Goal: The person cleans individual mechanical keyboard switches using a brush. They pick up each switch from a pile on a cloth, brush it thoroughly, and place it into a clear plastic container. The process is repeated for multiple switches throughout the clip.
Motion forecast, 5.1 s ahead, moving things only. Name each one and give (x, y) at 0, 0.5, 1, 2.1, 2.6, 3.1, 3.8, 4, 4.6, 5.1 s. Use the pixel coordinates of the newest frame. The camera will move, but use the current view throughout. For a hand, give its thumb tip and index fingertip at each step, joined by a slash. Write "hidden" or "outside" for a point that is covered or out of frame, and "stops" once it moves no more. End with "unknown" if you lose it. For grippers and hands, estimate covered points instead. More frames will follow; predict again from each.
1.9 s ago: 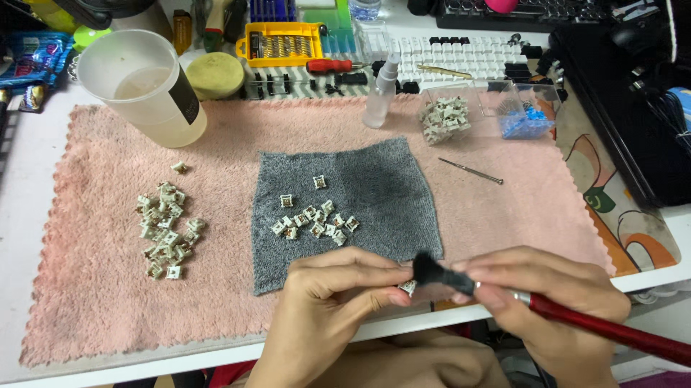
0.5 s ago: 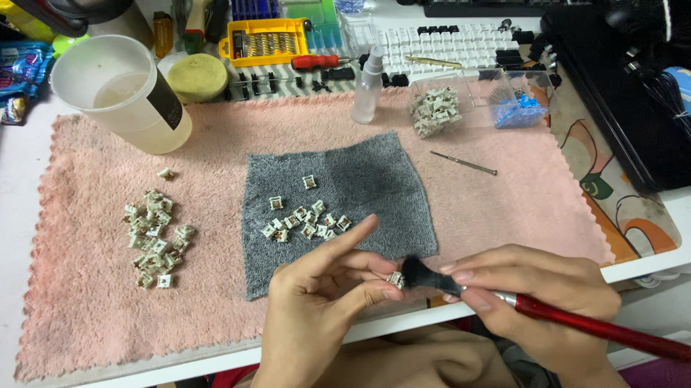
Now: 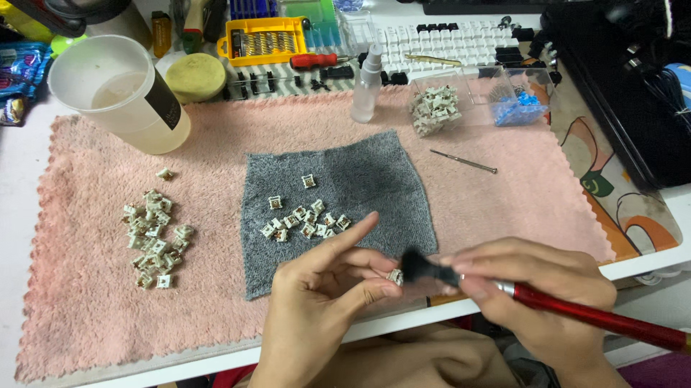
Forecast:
red-handled brush: (561, 307) (557, 306) (555, 312) (528, 335) (510, 299) (504, 200) (501, 226) (499, 252) (567, 313) (584, 350)
white keyboard switch: (396, 277) (391, 253) (394, 249) (383, 248) (395, 243) (466, 137) hidden hidden hidden hidden
white keyboard switch: hidden hidden hidden hidden hidden hidden hidden hidden (382, 239) (401, 268)
left hand: (394, 286)/(376, 218) (386, 260)/(394, 245) (382, 264)/(385, 249) (370, 255)/(380, 241) (385, 253)/(382, 222) (423, 257)/(393, 197) (340, 247)/(325, 210) (343, 236)/(332, 207) (392, 260)/(374, 226) (397, 289)/(411, 251)
right hand: (459, 281)/(455, 271) (458, 277)/(454, 267) (456, 284)/(454, 273) (436, 305)/(428, 287) (460, 261)/(442, 228) (476, 156)/(474, 148) (449, 174)/(446, 148) (440, 213)/(437, 189) (487, 263)/(480, 234) (478, 301)/(473, 283)

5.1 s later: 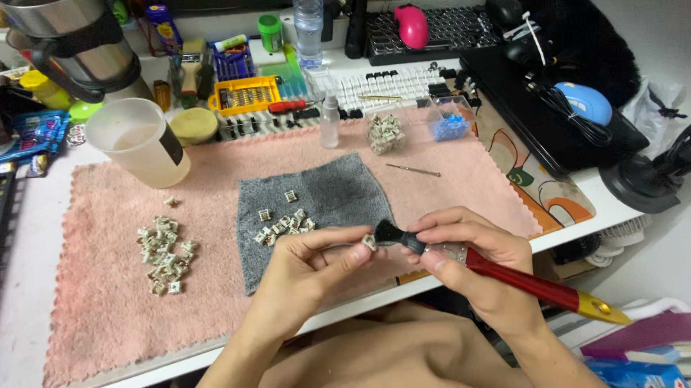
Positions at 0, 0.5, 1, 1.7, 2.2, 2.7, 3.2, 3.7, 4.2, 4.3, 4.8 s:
red-handled brush: (499, 273) (468, 261) (463, 219) (475, 206) (472, 210) (480, 198) (468, 203) (464, 204) (472, 205) (466, 209) (469, 209)
white keyboard switch: (369, 242) hidden hidden (346, 213) (355, 219) (357, 219) (351, 223) stops
left hand: (367, 256)/(376, 231) (361, 240)/(364, 224) (360, 231)/(359, 216) (345, 223)/(346, 207) (354, 227)/(356, 217) (358, 227)/(361, 212) (357, 237)/(358, 212) (352, 234)/(350, 218) (350, 231)/(352, 216) (350, 231)/(354, 214) (346, 227)/(327, 182)
right hand: (426, 255)/(420, 243) (396, 242)/(390, 236) (389, 214)/(381, 215) (403, 177)/(389, 202) (395, 187)/(383, 213) (398, 188)/(398, 198) (385, 218)/(388, 215) (380, 214)/(385, 209) (395, 222)/(392, 212) (385, 232)/(385, 222) (390, 225)/(393, 214)

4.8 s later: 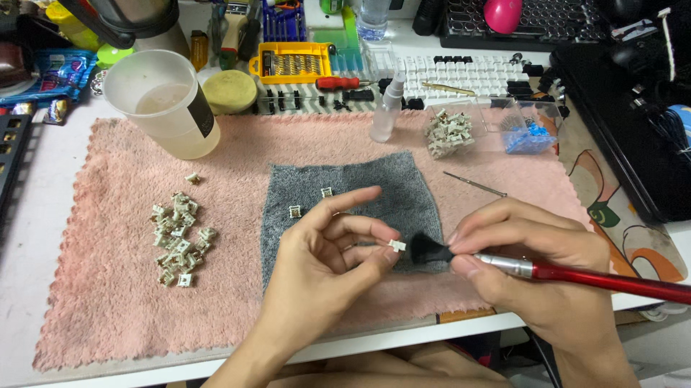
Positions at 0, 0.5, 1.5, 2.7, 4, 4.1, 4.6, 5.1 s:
red-handled brush: (572, 277) (558, 284) (558, 279) (558, 306) (509, 309) (479, 314) (479, 272) (488, 188)
white keyboard switch: (397, 246) (393, 254) (399, 261) (416, 282) (393, 253) (395, 261) (422, 213) hidden
left hand: (393, 256)/(378, 193) (383, 250)/(367, 186) (402, 278)/(351, 167) (421, 307)/(352, 160) (392, 269)/(309, 154) (390, 276)/(317, 154) (393, 259)/(355, 175) (347, 249)/(346, 200)
right hand: (451, 266)/(459, 254) (435, 266)/(439, 252) (437, 272)/(437, 263) (432, 278)/(436, 272) (430, 255)/(403, 227) (418, 263)/(386, 231) (438, 204)/(420, 204) (477, 140)/(462, 118)

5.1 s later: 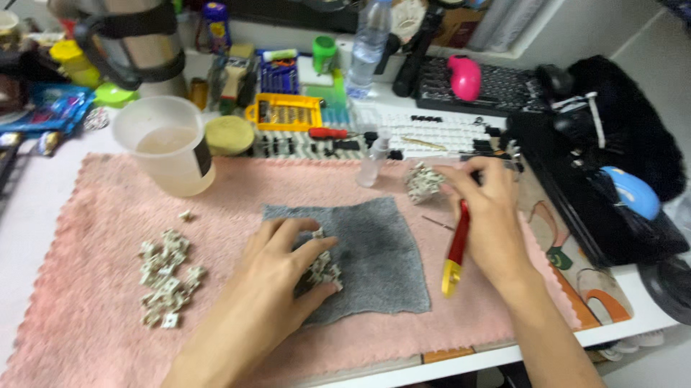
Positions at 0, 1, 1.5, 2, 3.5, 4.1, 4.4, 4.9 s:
red-handled brush: (461, 232) (492, 313) (494, 318) (513, 311) (503, 326) (494, 330) (494, 328) (488, 331)
white keyboard switch: hidden (354, 267) (361, 261) (373, 272) (381, 278) (374, 274) (373, 271) (368, 275)
left hand: (335, 287)/(335, 240) (350, 266)/(352, 266) (357, 272)/(366, 251) (367, 281)/(370, 256) (377, 287)/(360, 217) (372, 284)/(353, 217) (368, 282)/(352, 218) (373, 287)/(356, 232)
right hand: (450, 189)/(437, 170) (415, 288)/(419, 271) (416, 302)/(423, 271) (431, 295)/(425, 278) (410, 305)/(413, 281) (404, 315)/(401, 280) (403, 309)/(402, 275) (397, 306)/(396, 278)

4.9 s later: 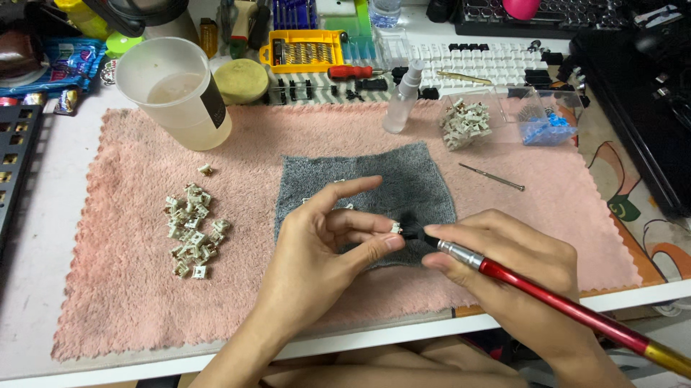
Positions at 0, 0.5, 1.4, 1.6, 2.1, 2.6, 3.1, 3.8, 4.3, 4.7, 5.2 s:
red-handled brush: (534, 291) (544, 268) (560, 263) (556, 258) (563, 257) (585, 246) (569, 259) (565, 273) (573, 281) (585, 266) (577, 266)
white keyboard switch: (396, 228) (398, 224) (401, 224) (403, 227) (405, 225) (407, 235) (411, 242) (409, 230) stops
left hand: (401, 242)/(383, 182) (397, 238)/(385, 181) (393, 231)/(407, 215) (393, 232)/(409, 218) (399, 237)/(412, 218) (410, 260)/(406, 211) (412, 254)/(401, 187) (406, 244)/(416, 220) (404, 239)/(412, 216) (405, 239)/(415, 221) (405, 239)/(415, 221)
right hand: (428, 262)/(427, 232) (443, 236)/(447, 209) (454, 249)/(449, 225) (453, 232)/(452, 216) (460, 235)/(444, 230) (480, 229)/(461, 227) (460, 236)/(451, 223) (459, 237)/(464, 222) (461, 252)/(462, 235) (478, 239)/(466, 225) (467, 236)/(464, 217)

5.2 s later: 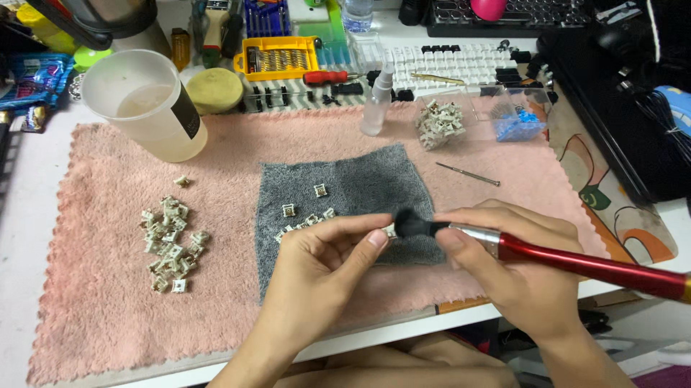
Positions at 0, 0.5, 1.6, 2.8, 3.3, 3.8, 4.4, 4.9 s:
red-handled brush: (545, 257) (545, 257) (546, 238) (474, 223) (485, 148) (525, 198) (544, 234) (547, 236)
white keyboard switch: (389, 230) (384, 228) (387, 233) (442, 178) hidden hidden hidden hidden
left hand: (384, 240)/(393, 221) (381, 240)/(388, 216) (381, 242)/(363, 212) (380, 257)/(381, 240) (378, 302)/(361, 303) (342, 237)/(331, 216) (358, 231)/(351, 212) (369, 224)/(357, 218)
right hand: (442, 233)/(439, 214) (440, 231)/(438, 214) (451, 223)/(428, 230) (446, 193)/(450, 184) (470, 121)/(473, 100) (503, 152)/(468, 111) (545, 205)/(450, 194) (562, 198)/(463, 185)

